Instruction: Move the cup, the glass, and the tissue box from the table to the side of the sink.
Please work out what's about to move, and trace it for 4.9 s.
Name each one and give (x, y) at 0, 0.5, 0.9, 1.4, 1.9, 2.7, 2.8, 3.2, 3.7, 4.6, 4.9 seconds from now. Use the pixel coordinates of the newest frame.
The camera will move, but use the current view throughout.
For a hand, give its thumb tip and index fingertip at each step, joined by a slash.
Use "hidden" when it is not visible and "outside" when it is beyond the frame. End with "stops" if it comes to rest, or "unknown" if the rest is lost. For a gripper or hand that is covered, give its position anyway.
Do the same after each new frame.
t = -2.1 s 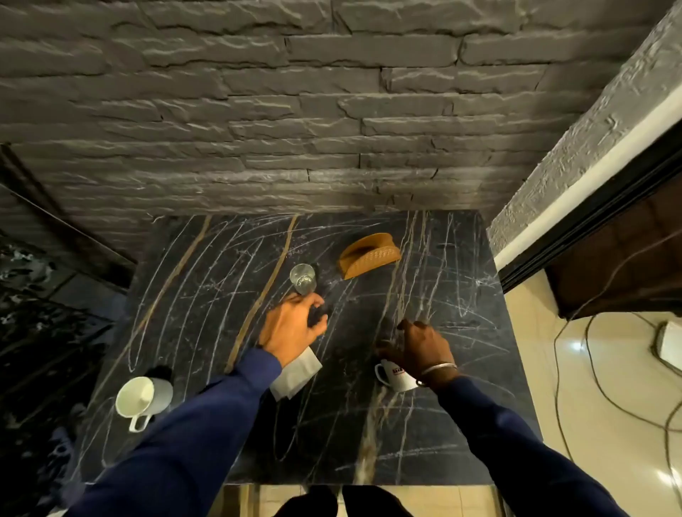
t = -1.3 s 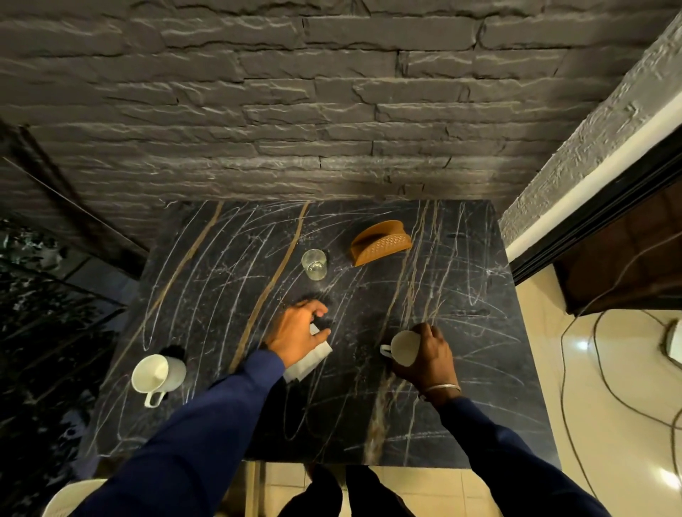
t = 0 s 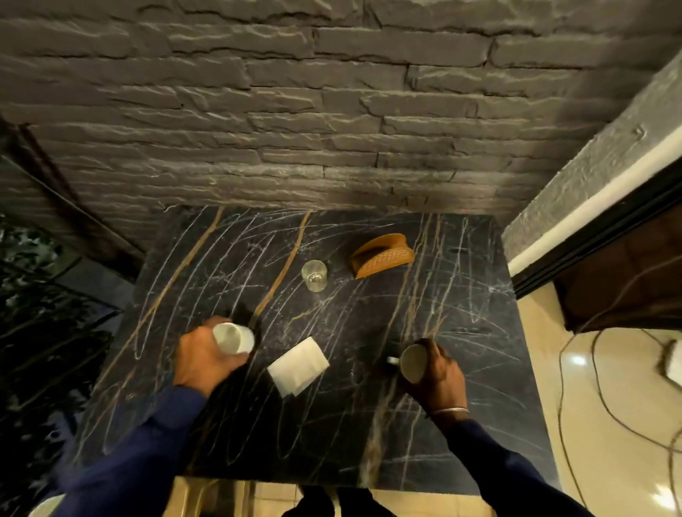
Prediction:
white mug with print: (412, 362) (424, 348) (424, 342) (426, 347) stops
white mug: (232, 339) (366, 345) (372, 345) (366, 347) stops
small clear glass: (314, 275) (314, 275) (314, 275) (316, 273) (348, 279) (366, 289) stops
orange tissue holder: (382, 256) (382, 256) (382, 256) (373, 256) (397, 264) (405, 289) stops
cream plastic basket: (46, 507) (46, 507) (46, 507) (46, 507) (46, 507) (46, 507) (46, 507) (46, 507) outside outside outside
left hand: (251, 361)/(232, 334) (377, 366)/(367, 329) (384, 373)/(369, 325) (327, 288)/(302, 251) (360, 295)/(350, 271) (285, 298)/(277, 282) (229, 323)/(222, 312) outside outside outside outside
right hand: (399, 381)/(414, 351) (407, 364)/(427, 335) (402, 360)/(431, 308) (388, 255)/(385, 224) (412, 268)/(408, 247) (345, 294)/(350, 273) (295, 312)/(298, 298) (104, 467)/(91, 462) (88, 503)/(88, 474) outside outside

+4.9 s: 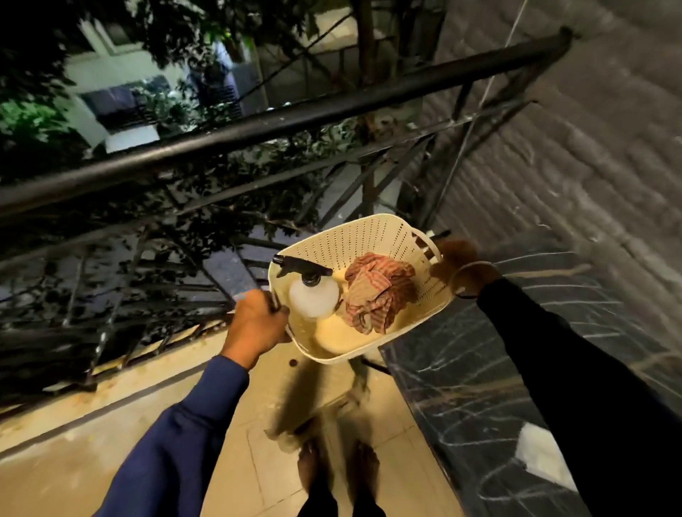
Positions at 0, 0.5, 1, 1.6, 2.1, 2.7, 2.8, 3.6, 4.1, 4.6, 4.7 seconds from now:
white paper tissue: (545, 455) (545, 455) (545, 455) (545, 455) (545, 455) (543, 456) (543, 454) outside outside outside outside
cream plastic basket: (360, 286) (491, 307) (489, 307) stops
left hand: (286, 312)/(289, 318) (425, 323)/(428, 320) (439, 329)/(429, 328) (472, 322)/(430, 284) (540, 349)/(509, 300) (563, 447)/(563, 426) (565, 446)/(566, 425) outside (666, 453)/(676, 452) outside outside
right hand: (430, 267)/(433, 258) (568, 288)/(564, 275) (558, 291)/(562, 282) (566, 299)/(571, 296) (610, 402)/(599, 404) (581, 455)/(582, 436) (581, 452)/(580, 433) outside outside outside outside

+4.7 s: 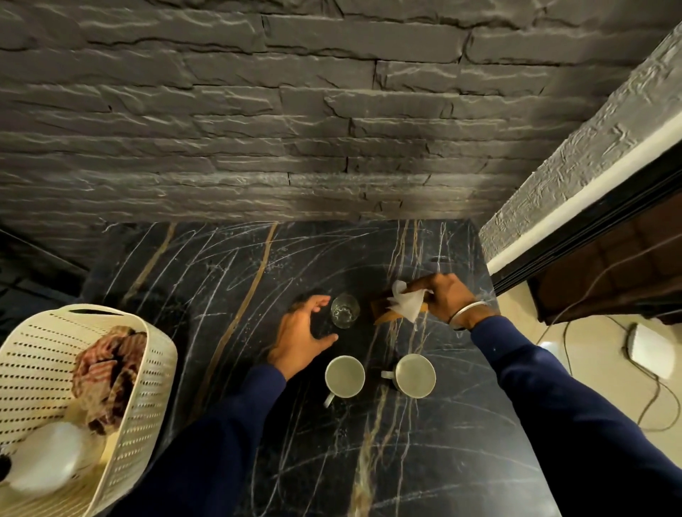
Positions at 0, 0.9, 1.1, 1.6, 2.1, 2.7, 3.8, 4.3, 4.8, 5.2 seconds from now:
small clear glass: (344, 310) (347, 309) (346, 308) (345, 309) (310, 297) outside outside outside stops
orange tissue holder: (392, 309) (403, 313) (405, 312) (403, 308) (369, 284) outside outside outside outside outside
white paper tissue: (407, 302) (405, 302) (407, 299) (410, 299) (382, 271) outside outside outside outside outside
left hand: (336, 340)/(330, 300) (358, 326)/(348, 291) (357, 326)/(346, 292) (357, 326)/(344, 296) (328, 316)/(309, 289) outside outside outside outside outside
right hand: (417, 304)/(406, 292) (423, 291)/(417, 286) (425, 289)/(420, 279) (420, 314)/(412, 284) (390, 282)/(380, 255) outside outside outside outside outside

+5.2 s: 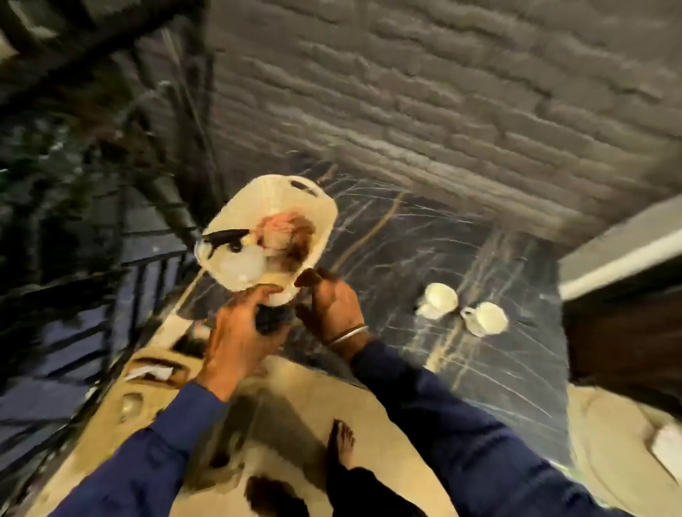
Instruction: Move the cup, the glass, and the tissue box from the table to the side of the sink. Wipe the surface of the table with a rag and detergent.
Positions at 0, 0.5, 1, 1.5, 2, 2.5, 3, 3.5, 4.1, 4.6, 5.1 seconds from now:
white mug with print: (487, 319) (484, 319) (473, 317) (318, 331) (174, 386) (203, 395) (195, 393) stops
white mug: (438, 301) (441, 301) (431, 297) (252, 335) (118, 450) (174, 434) (170, 430) (159, 432) stops
left hand: (286, 331)/(279, 295) (459, 326)/(450, 289) (455, 310)/(442, 287) (275, 348)/(254, 320) (142, 453)/(107, 444) (179, 435)/(159, 436) (188, 433)/(149, 429) (159, 424)/(106, 414) (209, 303)/(192, 277) (247, 250)/(237, 225) (250, 249)/(236, 224)
right hand: (296, 302)/(300, 286) (480, 330)/(494, 299) (473, 326)/(483, 303) (315, 356)/(316, 319) (172, 413)/(157, 374) (202, 388)/(192, 378) (188, 392)/(184, 371) (160, 403)/(165, 369) (226, 292)/(242, 277) (284, 220)/(281, 206) (277, 255)/(277, 218)

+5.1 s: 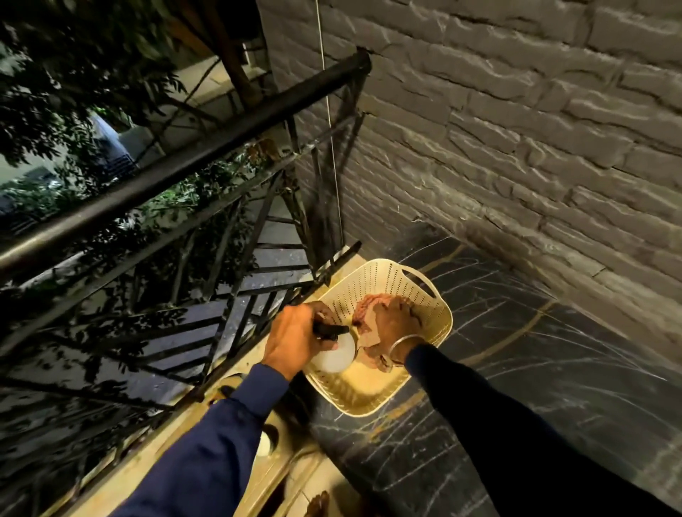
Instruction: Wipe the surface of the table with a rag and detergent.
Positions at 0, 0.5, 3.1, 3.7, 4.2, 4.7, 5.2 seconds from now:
spray bottle with black trigger: (334, 349) (327, 346) outside outside outside outside outside
red checkered rag: (375, 328) (380, 342) outside outside outside outside outside
left hand: (337, 349)/(331, 315) (334, 378)/(329, 363) outside outside outside outside outside
right hand: (366, 356)/(378, 309) (359, 344)/(340, 324) outside outside outside outside outside

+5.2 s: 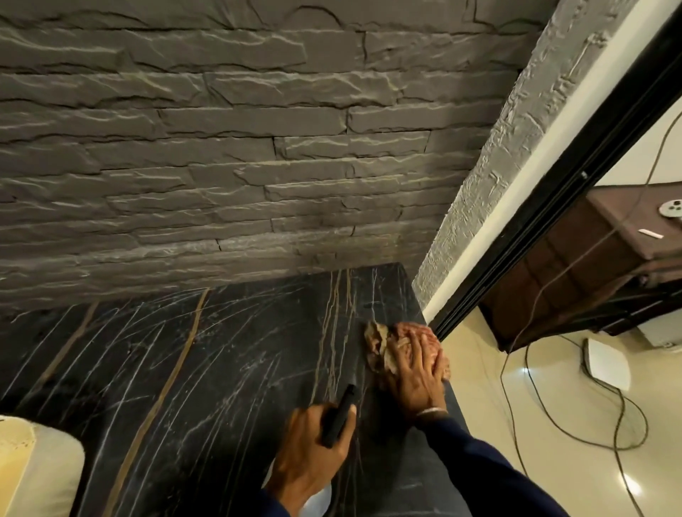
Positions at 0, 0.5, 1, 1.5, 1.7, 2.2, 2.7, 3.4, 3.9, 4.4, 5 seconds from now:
spray bottle with black trigger: (320, 474) (308, 413) (276, 409) (202, 432) (177, 448) (175, 483) (209, 514) outside outside outside outside
red checkered rag: (405, 350) (335, 331) (334, 281) (383, 288) (321, 294) (348, 310) (323, 345) (376, 376) (425, 387) (327, 462) outside
left hand: (355, 405)/(351, 427) (341, 351)/(328, 376) (292, 348)/(288, 381) (229, 360)/(219, 394) (209, 371)/(202, 404) (220, 400)/(207, 431) (259, 414)/(243, 447) (310, 465)/(296, 507) (316, 496)/outside outside outside
right hand: (382, 368)/(398, 334) (324, 362)/(322, 331) (315, 303)/(323, 277) (367, 297)/(382, 279) (296, 306)/(315, 286) (324, 321)/(343, 305) (301, 373)/(304, 340) (343, 395)/(362, 360) (401, 410)/(418, 375) (299, 512)/(303, 465) outside/(492, 499)

